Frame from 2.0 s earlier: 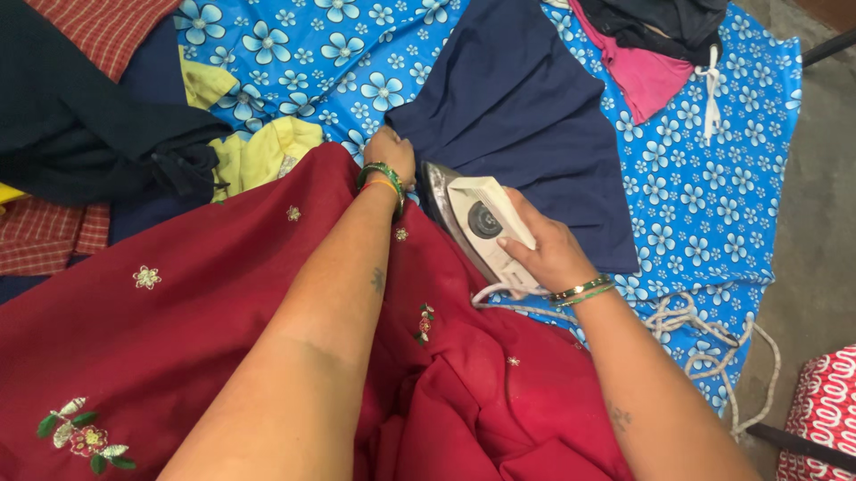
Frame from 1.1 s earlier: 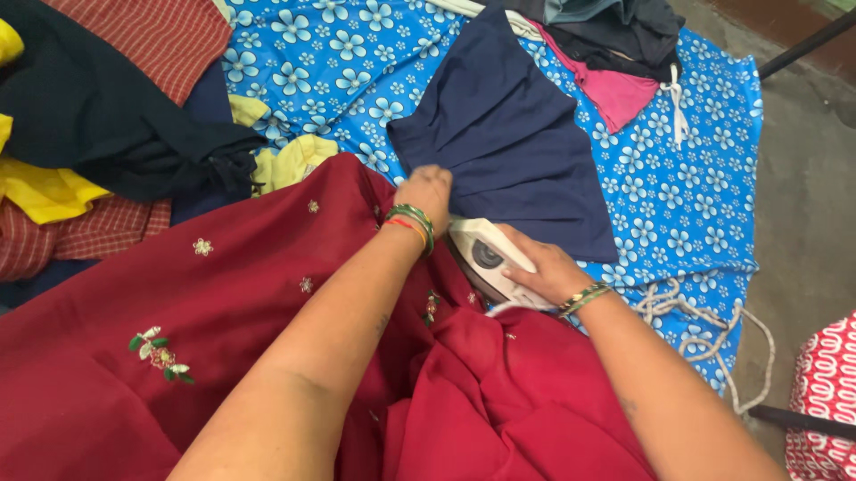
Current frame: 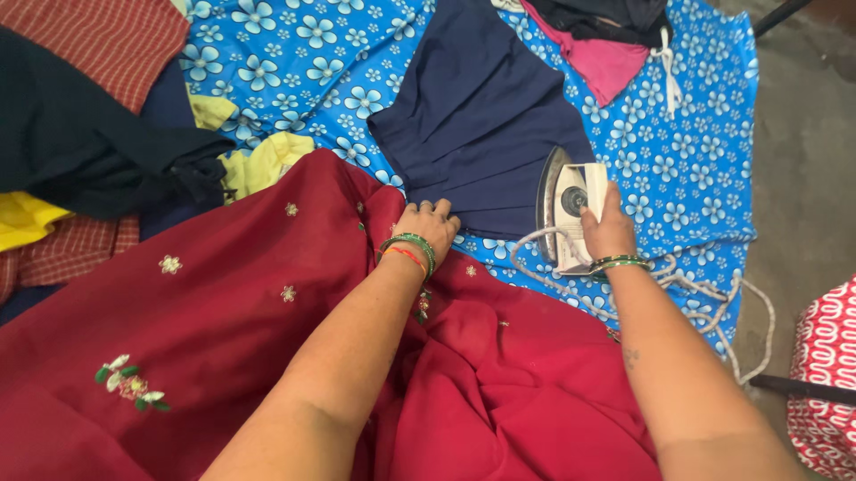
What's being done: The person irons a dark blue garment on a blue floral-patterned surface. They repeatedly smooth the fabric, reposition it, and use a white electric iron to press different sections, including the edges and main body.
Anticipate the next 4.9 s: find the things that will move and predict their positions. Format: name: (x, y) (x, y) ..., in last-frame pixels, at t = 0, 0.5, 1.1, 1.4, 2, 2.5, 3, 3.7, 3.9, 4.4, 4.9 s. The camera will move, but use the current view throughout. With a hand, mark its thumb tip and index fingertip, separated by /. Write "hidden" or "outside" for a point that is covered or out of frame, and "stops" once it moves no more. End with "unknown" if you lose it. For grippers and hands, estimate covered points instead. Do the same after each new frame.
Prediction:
white electric iron: (572, 211) (499, 202) (564, 184) (589, 204) (650, 229) (681, 227) (681, 227) (681, 227) (681, 227) (660, 228) (617, 185)
navy blue pleated skirt: (481, 123) (481, 123) (481, 123) (481, 123) (481, 123) (481, 123) (483, 131) (491, 136) (491, 139) (478, 130) (478, 130)
left hand: (441, 234)/(448, 224) (444, 225)/(446, 214) (442, 218)/(442, 198) (441, 214)/(448, 185) (438, 224)/(440, 200) (438, 226)/(441, 202) (440, 227)/(443, 205) (441, 226)/(447, 205) (440, 226)/(446, 207) (438, 221)/(444, 203) (439, 220)/(451, 189)
right hand: (584, 211)/(614, 179) (517, 210)/(531, 170) (574, 181)/(608, 152) (599, 202)/(627, 176) (659, 223)/(692, 207) (626, 175)/(628, 166) (592, 198)/(606, 192) (616, 188)/(624, 191) (618, 204)/(621, 206) (679, 218)/(704, 208) (634, 191)/(639, 184)

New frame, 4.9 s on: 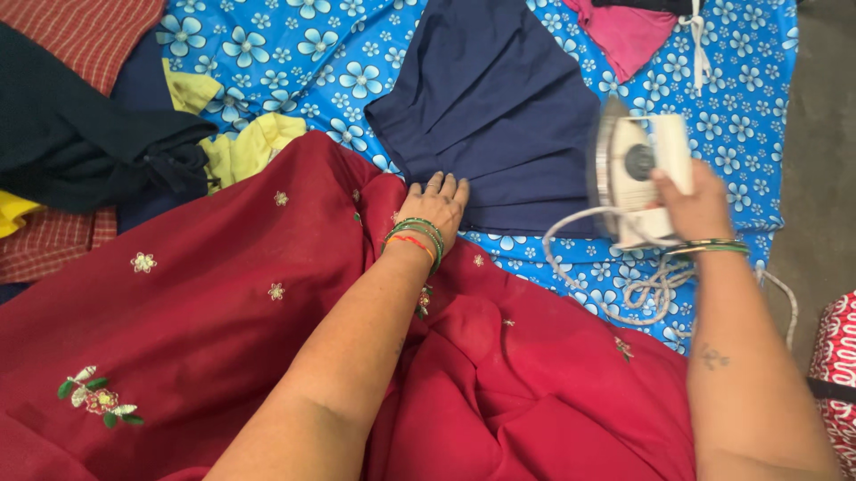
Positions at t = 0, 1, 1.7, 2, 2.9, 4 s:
white electric iron: (639, 171) (603, 175) (597, 147) (572, 228) (604, 218) (510, 181)
left hand: (450, 211)/(462, 178) (450, 219)/(456, 203) (453, 222)/(458, 204) (451, 224)/(455, 207) (450, 223)/(457, 206) (452, 226)/(456, 213)
right hand: (656, 177)/(662, 170) (614, 184)/(627, 176) (607, 146)/(624, 142) (595, 236)/(602, 224) (613, 216)/(634, 209) (528, 182)/(542, 170)

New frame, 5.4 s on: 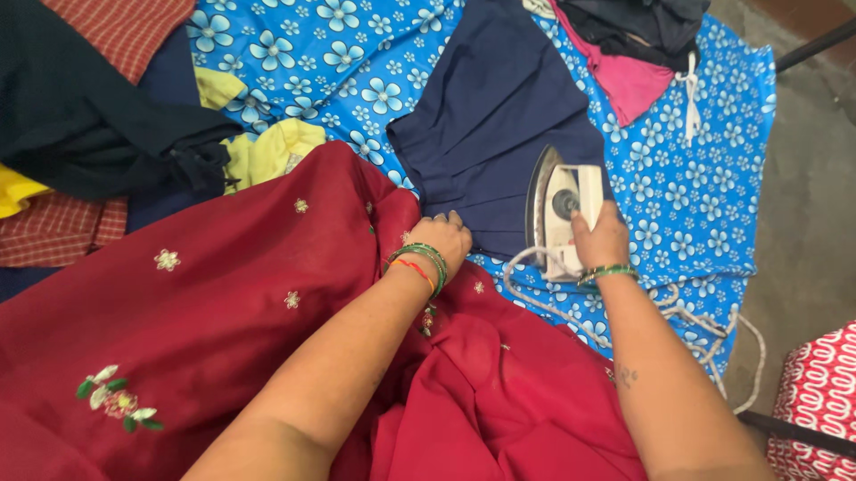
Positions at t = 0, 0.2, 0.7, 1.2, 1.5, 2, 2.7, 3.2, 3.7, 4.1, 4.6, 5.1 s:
white electric iron: (564, 214) (582, 174) (565, 216) (593, 200) (571, 224) (463, 153) (546, 210) (583, 216) (589, 248) (716, 283) (723, 299) (680, 280)
navy blue pleated skirt: (498, 131) (498, 131) (498, 131) (498, 131) (498, 131) (498, 131) (498, 131) (498, 131) (520, 124) (579, 99) (468, 95) (730, 12)
left hand: (451, 250)/(454, 237) (454, 247)/(457, 232) (448, 249)/(455, 231) (454, 242)/(459, 228) (452, 243)/(455, 231) (458, 236)/(459, 226) (451, 232)/(454, 219) (445, 201)/(441, 168) (435, 165)/(392, 145) outside outside outside
right hand: (576, 215)/(596, 214) (588, 179)/(615, 177) (577, 220)/(595, 215) (603, 206)/(622, 206) (579, 225)/(597, 218) (488, 164)/(505, 148) (562, 213)/(583, 204) (592, 217)/(608, 221) (590, 247)/(606, 244) (680, 265)/(686, 267) (670, 262)/(670, 264) (641, 250)/(647, 254)

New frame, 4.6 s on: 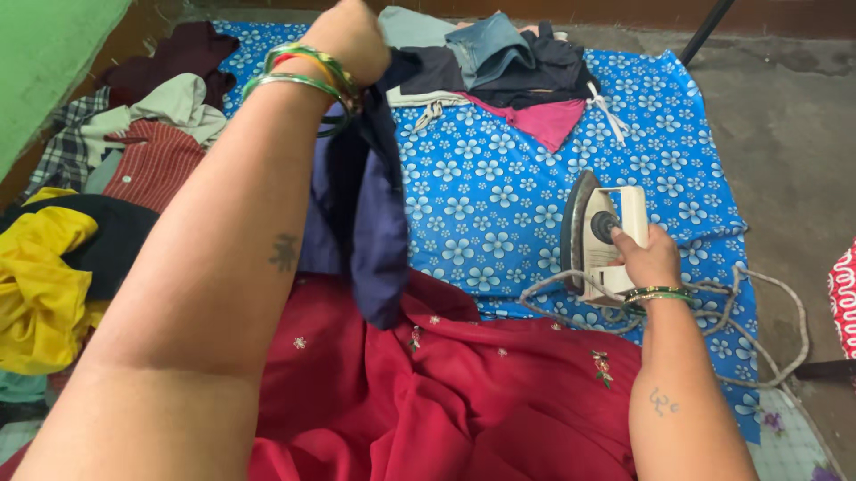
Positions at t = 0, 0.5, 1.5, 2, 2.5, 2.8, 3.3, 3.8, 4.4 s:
white electric iron: (603, 237) (595, 239) (523, 277) stops
navy blue pleated skirt: (358, 194) (441, 95) (475, 212) (462, 163) (431, 212) (395, 226) (404, 148) (387, 173) (427, 131)
left hand: (369, 40)/(371, 45) (393, 29)/(390, 27) (443, 182)/(424, 149) outside/(478, 20) (481, 109)/(448, 48) (468, 92)/(456, 59) (376, 10)/outside (341, 10)/outside (288, 74)/(260, 86)
right hand: (614, 232)/(621, 234) (600, 235)/(615, 236) (576, 146)/(584, 143) (518, 16)/(496, 15) (470, 110)/(473, 51) (483, 202)/(474, 161) (486, 247)/(501, 206) (469, 266)/(462, 246) (602, 129)/(606, 99)

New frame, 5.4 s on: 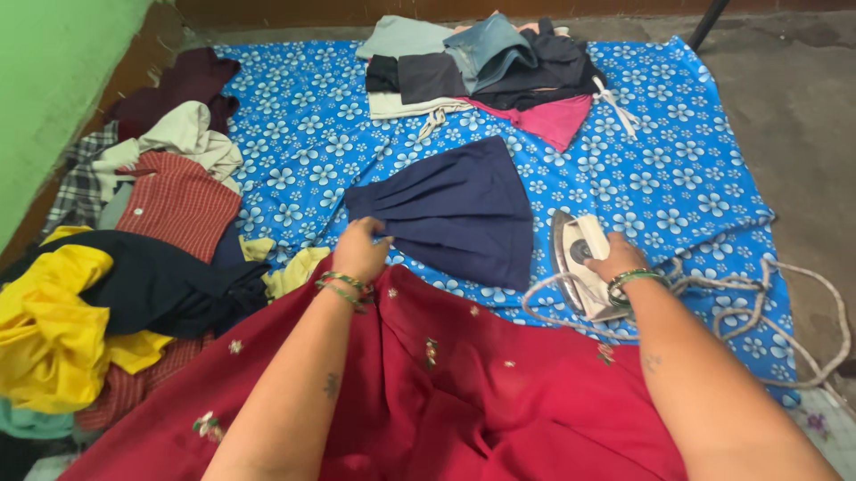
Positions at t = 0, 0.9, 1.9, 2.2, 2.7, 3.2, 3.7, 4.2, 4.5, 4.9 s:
white electric iron: (586, 262) (656, 193) (712, 165) (584, 185) (536, 211) (554, 212) (538, 209) (506, 229) (499, 204) (495, 213)
navy blue pleated skirt: (452, 214) (504, 185) (559, 161) (566, 155) (566, 144) (548, 175) (586, 157) stops
left hand: (390, 240)/(380, 227) (492, 274)/(502, 231) (553, 224)/(557, 207) (425, 230)/(386, 221) (428, 250)/(391, 239) (410, 274)/(374, 257) (452, 276)/(435, 240) (508, 233)/(489, 239) (494, 203)/(476, 210) (491, 211)/(472, 219)
right hand: (586, 263)/(605, 244) (629, 209)/(635, 201) (705, 209)/(712, 202) (566, 227)/(587, 208) (531, 238)/(544, 211) (538, 238)/(553, 210) (526, 243)/(539, 206) (518, 252)/(518, 231) (538, 280)/(552, 245) (539, 283)/(547, 248)

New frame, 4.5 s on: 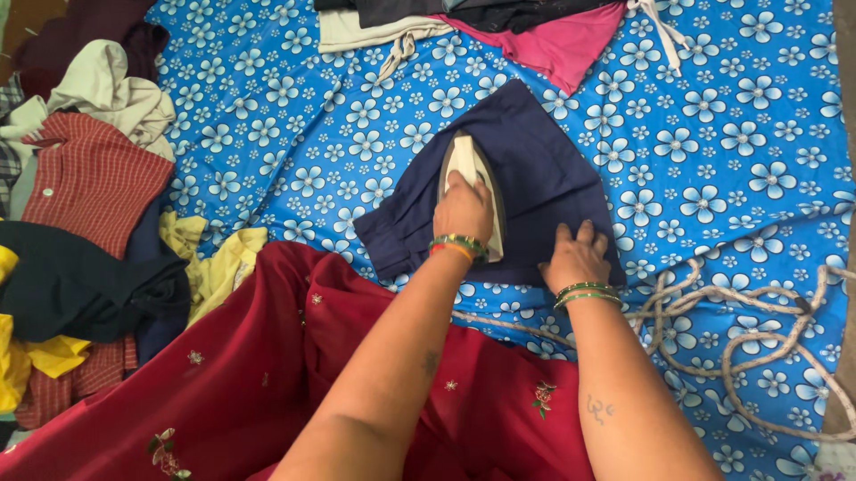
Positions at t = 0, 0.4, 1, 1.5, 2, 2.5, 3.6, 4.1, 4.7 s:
white electric iron: (469, 194) (465, 205) (437, 195) (436, 228) (455, 222) (509, 170) (485, 228) (539, 218) (473, 253)
navy blue pleated skirt: (514, 184) (514, 184) (514, 184) (514, 184) (514, 184) (514, 184) (499, 186) (483, 209) (496, 198)
left hand: (480, 180)/(461, 186) (474, 191)/(454, 200) (441, 174)/(423, 182) (436, 215)/(417, 220) (463, 209)/(443, 215) (515, 157)/(496, 153) (396, 257)/(350, 246) (391, 256)/(346, 240) (393, 254)/(349, 238)
right hand: (541, 268)/(564, 223) (542, 272)/(558, 227) (541, 274)/(557, 230) (538, 275)/(553, 233) (541, 276)/(555, 234) (540, 276)/(554, 232) (495, 260)/(507, 210) (542, 235)/(565, 202) (495, 272)/(501, 233)

